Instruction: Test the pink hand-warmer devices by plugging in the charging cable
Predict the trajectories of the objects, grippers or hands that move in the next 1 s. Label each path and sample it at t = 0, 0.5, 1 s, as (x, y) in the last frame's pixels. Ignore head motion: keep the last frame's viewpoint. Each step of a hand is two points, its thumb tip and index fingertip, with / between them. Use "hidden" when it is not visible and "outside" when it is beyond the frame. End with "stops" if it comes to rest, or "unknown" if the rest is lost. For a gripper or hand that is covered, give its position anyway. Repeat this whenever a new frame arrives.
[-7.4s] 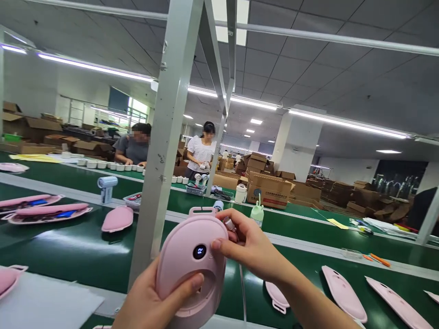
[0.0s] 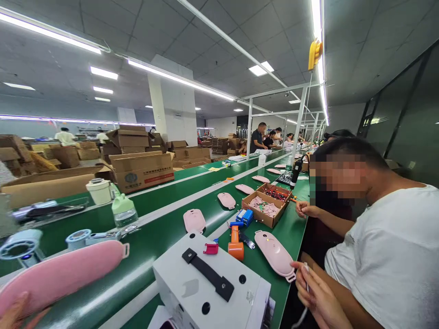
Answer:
white charging cable: (305, 297) outside outside
right hand: (295, 264)/(288, 265) outside unknown

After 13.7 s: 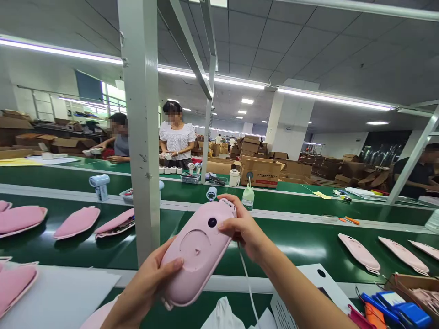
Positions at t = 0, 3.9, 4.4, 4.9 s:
pink hand warmer: (197, 252) hidden (205, 247) (216, 248)
white charging cable: (246, 277) (248, 272) (243, 260) (244, 263)
right hand: (220, 228)/(219, 199) (222, 221)/(222, 225) (214, 225)/(216, 213) (221, 230)/(228, 219)

